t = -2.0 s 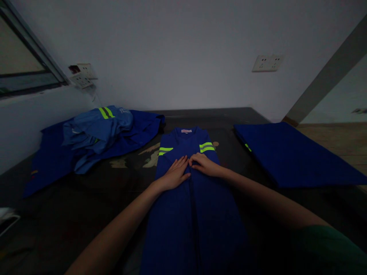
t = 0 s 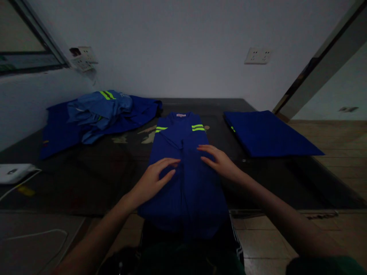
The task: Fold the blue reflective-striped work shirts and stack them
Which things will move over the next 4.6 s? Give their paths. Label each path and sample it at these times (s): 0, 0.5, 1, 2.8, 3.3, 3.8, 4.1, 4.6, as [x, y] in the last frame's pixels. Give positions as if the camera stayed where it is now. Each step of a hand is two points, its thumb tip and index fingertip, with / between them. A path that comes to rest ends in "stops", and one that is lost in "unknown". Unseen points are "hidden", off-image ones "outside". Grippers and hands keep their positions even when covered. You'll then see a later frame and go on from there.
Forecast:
dark blue reflective-striped work shirt: [183, 174] [183, 177] [183, 182] [202, 171] [192, 164] [191, 162] [191, 163] [191, 167]
right hand: [201, 159]/[196, 150] [223, 232]/[219, 217] [215, 231]/[213, 219] [252, 120]/[249, 103] [210, 135]/[206, 132] [211, 135]/[211, 126] [211, 132]/[212, 127] [205, 130]/[202, 129]

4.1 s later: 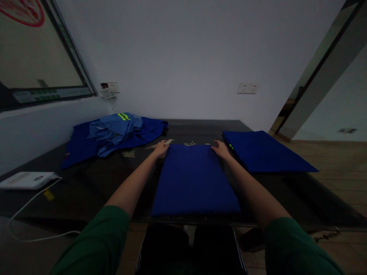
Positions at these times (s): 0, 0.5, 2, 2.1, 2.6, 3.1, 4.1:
left hand: [170, 146]/[170, 144] [175, 144]/[174, 146] [171, 161]/[168, 153] [166, 169]/[163, 160] [161, 195]/[160, 180] [162, 197]/[164, 185] [181, 191]/[182, 179]
right hand: [211, 148]/[211, 144] [206, 147]/[203, 146] [218, 160]/[219, 153] [224, 166]/[224, 160] [234, 197]/[232, 191] [233, 203]/[229, 199] [213, 194]/[219, 182]

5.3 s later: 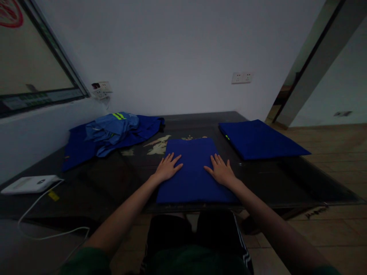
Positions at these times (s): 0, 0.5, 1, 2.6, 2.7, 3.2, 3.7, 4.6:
dark blue reflective-striped work shirt: [193, 168] [194, 169] hidden [194, 169] [194, 170] [198, 170] [256, 133] [257, 141]
left hand: [182, 165]/[180, 156] [168, 147]/[167, 146] unknown
right hand: [205, 167]/[212, 157] [215, 146]/[215, 144] unknown

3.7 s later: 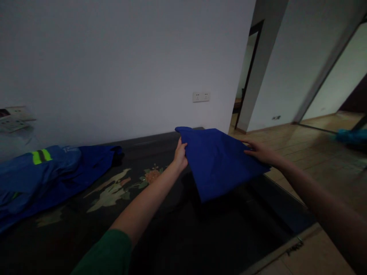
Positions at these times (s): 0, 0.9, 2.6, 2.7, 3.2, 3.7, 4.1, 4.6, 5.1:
light blue reflective-striped work shirt: [32, 176] [32, 176] [41, 175] [40, 175] [85, 177] [173, 206] [172, 196] [175, 190] [171, 208]
left hand: [188, 145]/[183, 134] [201, 153]/[196, 144] [13, 185]/[16, 185] [19, 178]/[25, 177] [109, 178]/[114, 182] outside [88, 222]/[95, 203] [2, 232]/[19, 228] [103, 211]/[111, 208]
right hand: [243, 152]/[236, 141] [250, 158]/[243, 154] unknown

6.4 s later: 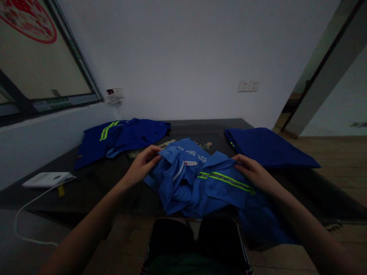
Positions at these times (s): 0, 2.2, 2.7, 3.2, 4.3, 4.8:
light blue reflective-striped work shirt: [201, 181] [194, 65] [187, 145] [185, 165] [187, 177] [187, 177]

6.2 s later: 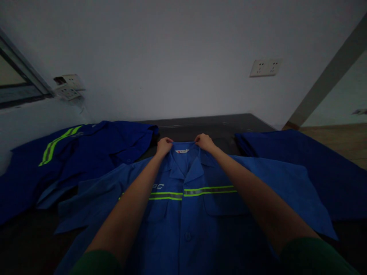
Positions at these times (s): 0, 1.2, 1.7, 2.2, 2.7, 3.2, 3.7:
left hand: [170, 145]/[173, 143] [172, 160]/[171, 148] [176, 156]/[171, 146] [175, 157]/[174, 149] [171, 146]/[170, 145] stops
right hand: [197, 144]/[194, 142] [192, 150]/[195, 144] [190, 156]/[197, 145] [194, 155]/[196, 148] [199, 151]/[197, 147] [195, 145]/[197, 144] [195, 147]/[194, 148]

